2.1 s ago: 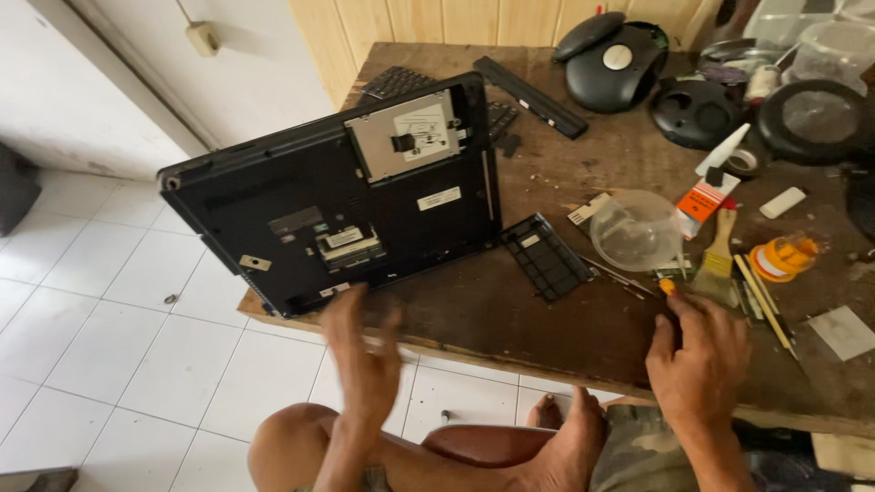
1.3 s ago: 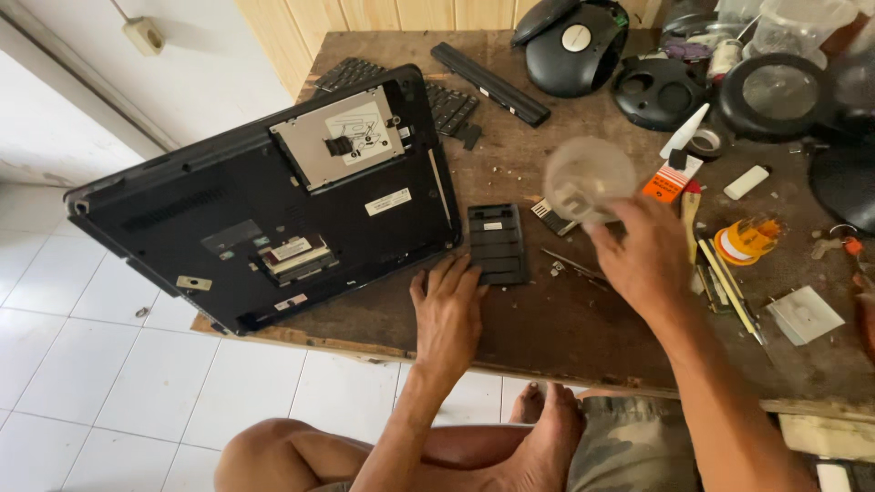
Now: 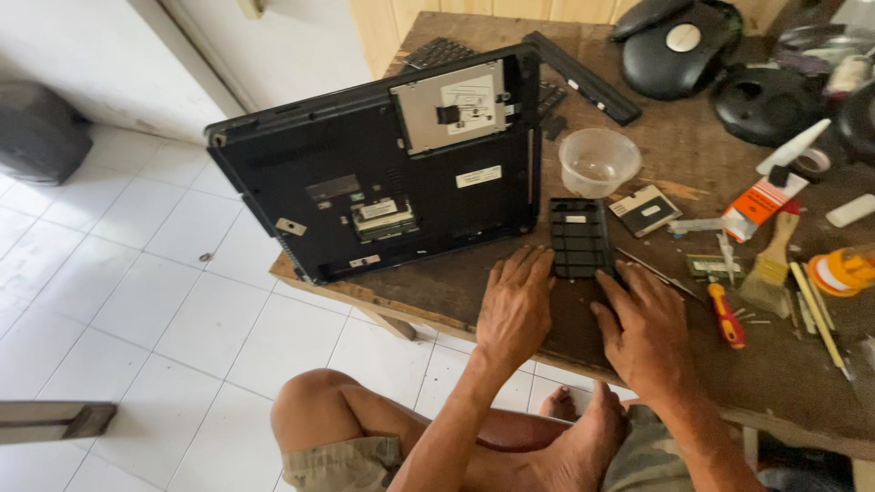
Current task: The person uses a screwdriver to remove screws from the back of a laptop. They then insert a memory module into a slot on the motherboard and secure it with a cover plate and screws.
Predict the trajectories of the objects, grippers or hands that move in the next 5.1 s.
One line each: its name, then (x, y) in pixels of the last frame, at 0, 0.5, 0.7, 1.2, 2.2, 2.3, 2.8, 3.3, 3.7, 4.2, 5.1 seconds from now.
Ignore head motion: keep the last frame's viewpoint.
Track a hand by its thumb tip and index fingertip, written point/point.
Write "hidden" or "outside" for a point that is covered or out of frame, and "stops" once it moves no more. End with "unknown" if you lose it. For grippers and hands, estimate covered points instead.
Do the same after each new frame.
red and yellow screwdriver: (725, 314) (725, 314) (725, 314) (725, 314) (725, 296) (725, 296) (664, 294) (693, 290) (637, 292) (623, 283) (691, 267)
left hand: (556, 285)/(555, 262) (559, 292)/(567, 272) (544, 292)/(559, 265) (442, 106)/(418, 51) (545, 247)/(549, 213) (567, 290)/(568, 258) (566, 300)/(556, 285) (560, 296)/(565, 280) (539, 293)/(543, 269) (540, 294)/(546, 268) (573, 281)/(571, 261)
right hand: (595, 307)/(598, 281) (577, 300)/(598, 266) (561, 290)/(595, 252) (568, 290)/(595, 255) (707, 320)/(717, 295) (708, 314)/(722, 289) (647, 304)/(644, 284) (674, 301)/(683, 290) (622, 302)/(625, 288) (636, 306)/(628, 282) (636, 274)/(647, 273)

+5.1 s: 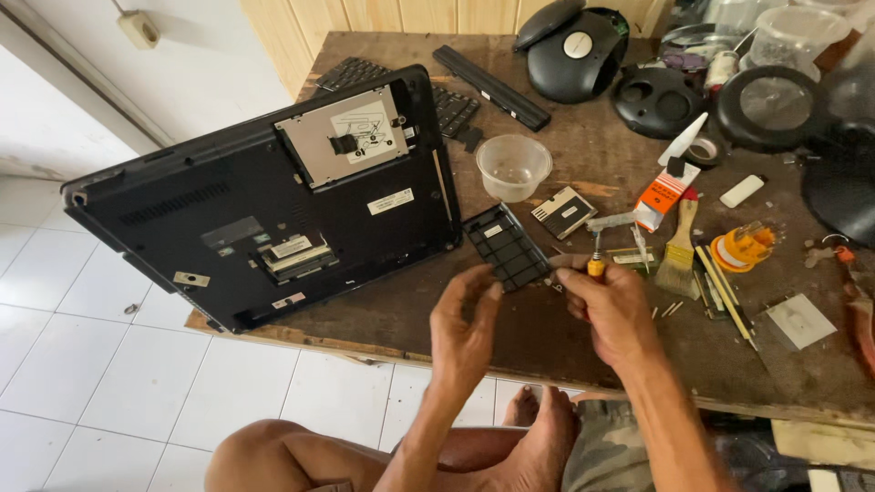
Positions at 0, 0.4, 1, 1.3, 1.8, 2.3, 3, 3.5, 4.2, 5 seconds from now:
red and yellow screwdriver: (596, 269) (571, 288) (541, 298) (543, 291) (521, 301) (516, 302) (521, 319) (523, 318) (525, 305) (287, 173)
left hand: (497, 295)/(493, 274) (520, 296)/(521, 279) (499, 288)/(510, 293) (479, 285)/(489, 298) (477, 282)/(489, 302) (483, 287)/(489, 305) (476, 282)/(481, 296) (473, 283)/(485, 295) (427, 279)/(425, 266) (308, 141)/(275, 120)
right hand: (557, 279)/(566, 276) (528, 291)/(534, 278) (511, 297)/(514, 288) (537, 310)/(530, 281) (531, 317)/(526, 297) (532, 317)/(522, 299) (520, 326)/(529, 315) (522, 326)/(527, 314) (524, 316)/(533, 299) (338, 184)/(325, 167)

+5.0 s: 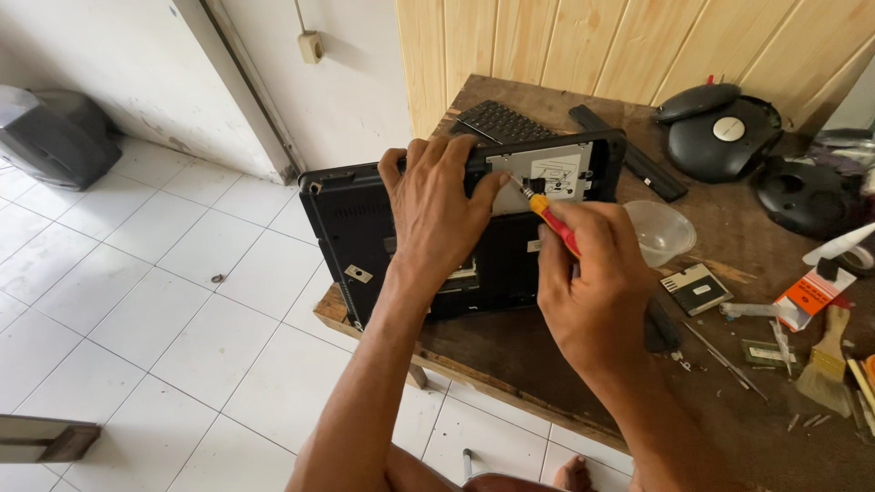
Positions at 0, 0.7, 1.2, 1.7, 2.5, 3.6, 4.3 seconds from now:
red and yellow screwdriver: (550, 216) (524, 199) (519, 196) (515, 191) (510, 190) (521, 196) (524, 195)
left hand: (508, 181)/(479, 156) (500, 178)/(481, 152) (500, 179)/(480, 153) (495, 179)/(477, 151) (497, 180)/(481, 152) (486, 177)/(490, 174) (488, 181)/(482, 165)
right hand: (554, 229)/(555, 212) (532, 213)/(530, 198) (528, 213)/(524, 201) (527, 211)/(521, 200) (515, 201)/(513, 191) (525, 207)/(529, 189) (526, 207)/(534, 188)

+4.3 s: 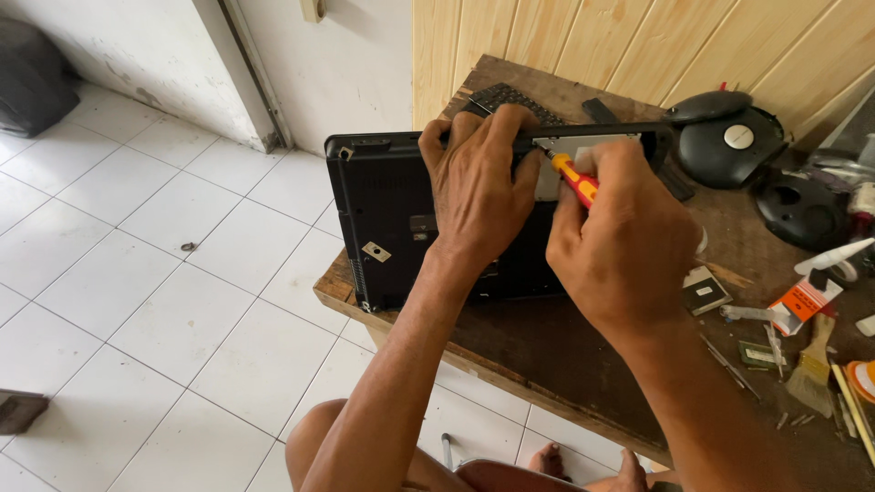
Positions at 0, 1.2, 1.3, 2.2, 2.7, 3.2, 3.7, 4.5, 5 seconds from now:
black laptop: (488, 219) (481, 219) (479, 217) (463, 208) (479, 224) (472, 216) stops
red and yellow screwdriver: (576, 179) (634, 202) (660, 222) (729, 327) (691, 370) (675, 366) (657, 285) (627, 262) (617, 261)
left hand: (534, 161)/(531, 144) (537, 182)/(531, 147) (528, 189)/(527, 144) (511, 181)/(496, 124) (542, 218)/(530, 182) (521, 212)/(523, 167) stops
right hand: (576, 193)/(589, 173) (617, 201)/(634, 196) (639, 219)/(655, 218) (716, 324)/(724, 329) (682, 376)/(696, 376) (670, 376)/(680, 359) (656, 299)/(651, 281) (619, 267)/(619, 257) (607, 264)/(609, 251)

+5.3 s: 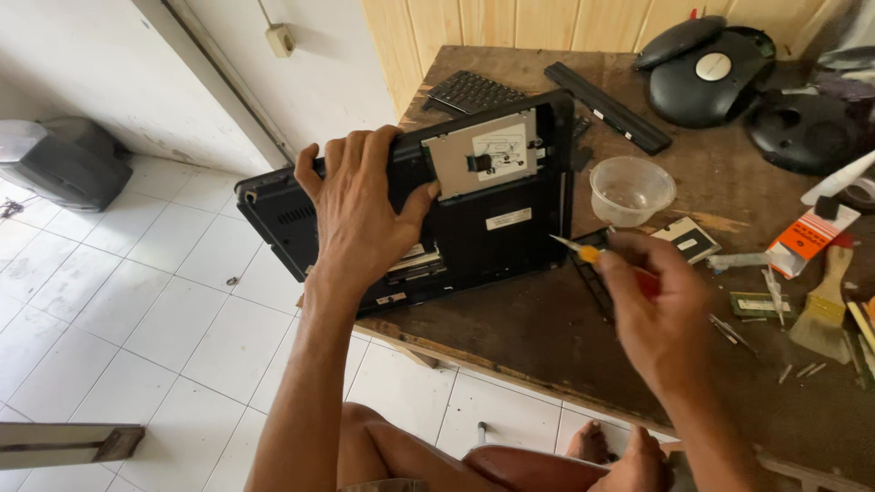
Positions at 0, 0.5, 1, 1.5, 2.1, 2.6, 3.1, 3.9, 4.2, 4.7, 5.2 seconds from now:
red and yellow screwdriver: (608, 264) (595, 255) (472, 186) (471, 179) (565, 231) (705, 327) (718, 329) (711, 333) (715, 325) (726, 336) (726, 336)
left hand: (434, 194)/(400, 151) (440, 179)/(401, 153) (438, 170)/(403, 149) (440, 167)/(404, 148) (494, 224)/(485, 174) (581, 313)/(594, 311) (635, 322)/(638, 305) outside/(554, 462) (597, 479)/(615, 473) (617, 433)/(627, 447) (440, 270)/(432, 239)
right hand: (607, 267)/(611, 247) (582, 271)/(584, 247) (469, 188)/(466, 176) (464, 185)/(465, 171) (560, 242)/(563, 224) (699, 337)/(700, 322) (719, 342)/(721, 327) (705, 338)/(722, 323) (710, 322)/(729, 304) (670, 269)/(706, 231) (640, 229)/(653, 217)

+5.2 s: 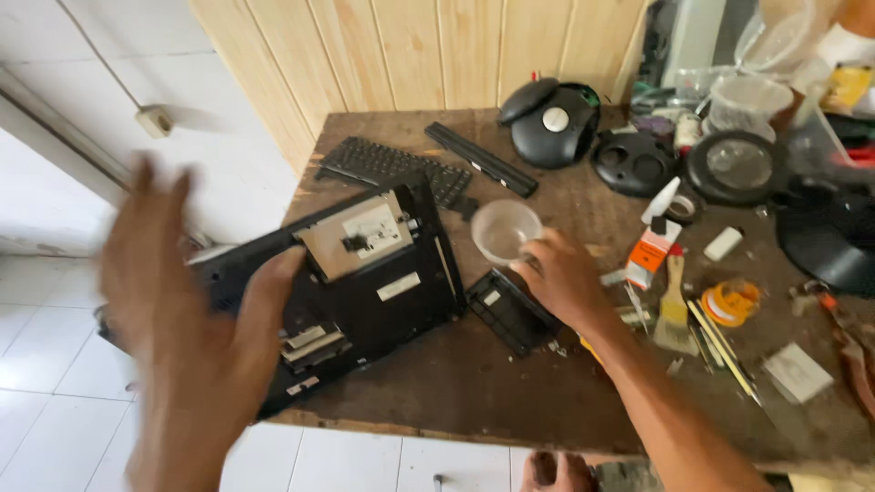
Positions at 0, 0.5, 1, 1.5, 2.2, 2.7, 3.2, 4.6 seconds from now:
black laptop: (314, 294) (310, 320) (331, 337) (332, 364) (367, 360) (369, 337) (371, 312) (308, 373)
small clear plastic bowl: (506, 231) (581, 215) stops
black laptop keyboard: (396, 171) (396, 171) (396, 171) (396, 171) (384, 132) (394, 153) (418, 150) (365, 188)
left hand: (342, 346)/(325, 319) (365, 374)/(332, 373) (381, 422)/(351, 406) (349, 419)/(332, 403) (350, 401)/(339, 383) unknown
right hand: (516, 271)/(526, 258) (596, 261)/(615, 212) (501, 337)/(496, 291) (444, 235)/(445, 193) (449, 171)/(446, 166) (449, 212)/(446, 193) (462, 229)/(454, 216) (538, 394)/(517, 339)

